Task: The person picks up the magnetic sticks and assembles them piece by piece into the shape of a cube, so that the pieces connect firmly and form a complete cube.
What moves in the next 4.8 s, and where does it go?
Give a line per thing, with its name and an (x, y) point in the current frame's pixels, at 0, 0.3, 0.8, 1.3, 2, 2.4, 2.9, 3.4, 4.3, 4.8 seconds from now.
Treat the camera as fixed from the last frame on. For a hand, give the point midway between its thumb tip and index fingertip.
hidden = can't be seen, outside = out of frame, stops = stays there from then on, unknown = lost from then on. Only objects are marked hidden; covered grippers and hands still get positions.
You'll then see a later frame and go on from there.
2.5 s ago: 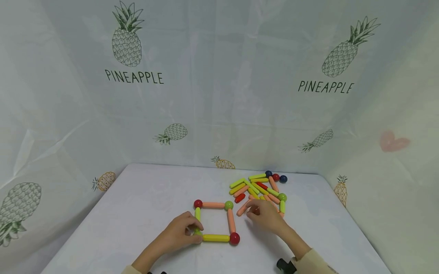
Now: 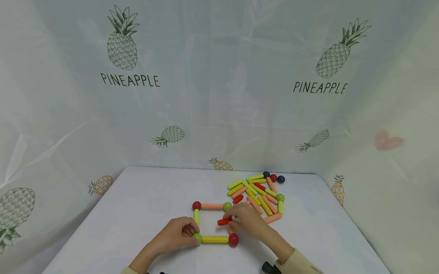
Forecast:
short red magnetic stick: (224, 221) (215, 224) (208, 225) stops
pink magnetic stick: (243, 208) (243, 208) (243, 208) (243, 208) (243, 208) (243, 208) (242, 210) (238, 206) (219, 215) (220, 206)
left hand: (198, 241) (198, 238) (197, 237) (197, 237) (203, 232) stops
right hand: (226, 225) (217, 227) (209, 229) (207, 231) (207, 230) (215, 222) (242, 209) (242, 209) (222, 215) (224, 211)

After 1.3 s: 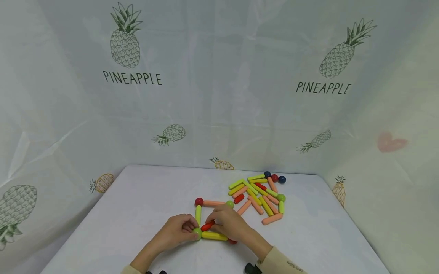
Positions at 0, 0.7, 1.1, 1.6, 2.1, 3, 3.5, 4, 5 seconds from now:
pink magnetic stick: (244, 208) (244, 208) (244, 208) (243, 210) (240, 206) (221, 215) (222, 206) (228, 203) (227, 213)
right hand: (208, 230) (208, 229) (216, 222) (243, 209) (243, 208) (223, 215) (225, 210) (227, 209) (230, 215)

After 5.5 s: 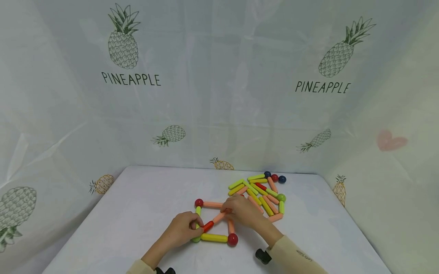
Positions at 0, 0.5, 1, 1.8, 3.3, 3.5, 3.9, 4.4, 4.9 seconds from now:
pink magnetic stick: (275, 218) (275, 218) (275, 218) (275, 218) (265, 217) (258, 214) (238, 209) (215, 217) (210, 221)
right hand: (223, 218) (221, 218) (219, 220) (232, 213) (265, 220) (258, 217) (239, 213) (218, 219) (214, 224)

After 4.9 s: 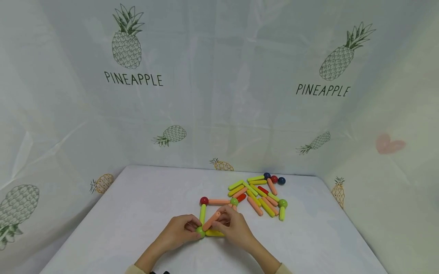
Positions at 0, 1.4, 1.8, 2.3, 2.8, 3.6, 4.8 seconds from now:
green magnetic ball: (283, 203) (283, 201) (283, 202) (283, 205) (275, 200) (232, 207) (217, 209)
right hand: (214, 224) (280, 203) (283, 207) (283, 211) (273, 205) (232, 211) (218, 212)

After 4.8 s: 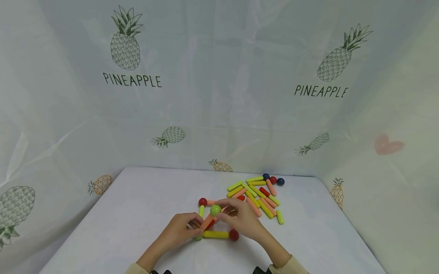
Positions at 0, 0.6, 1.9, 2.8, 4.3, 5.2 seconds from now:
green magnetic ball: (215, 210) (212, 210) (206, 208) (204, 207) (198, 208) (198, 207)
pink magnetic stick: (254, 208) (254, 208) (252, 209) (227, 207) (218, 208) (218, 208)
left hand: (205, 233) (207, 215) (206, 212) (205, 211) (208, 212) (208, 211)
right hand: (217, 212) (216, 213) (256, 214) (234, 212) (250, 203) (283, 184)

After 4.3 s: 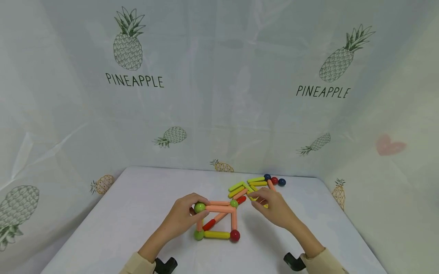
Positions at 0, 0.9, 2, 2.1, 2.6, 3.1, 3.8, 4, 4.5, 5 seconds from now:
dark blue magnetic ball: (282, 183) (281, 182) (260, 190) (254, 195) (239, 207) stops
left hand: (210, 212) (210, 211) (210, 211) (210, 211) (209, 211) (217, 211) (235, 212) stops
right hand: (251, 203) (284, 184) (261, 194) (256, 198) (240, 211) (239, 210) (240, 212) (244, 208) (266, 211) (266, 213)

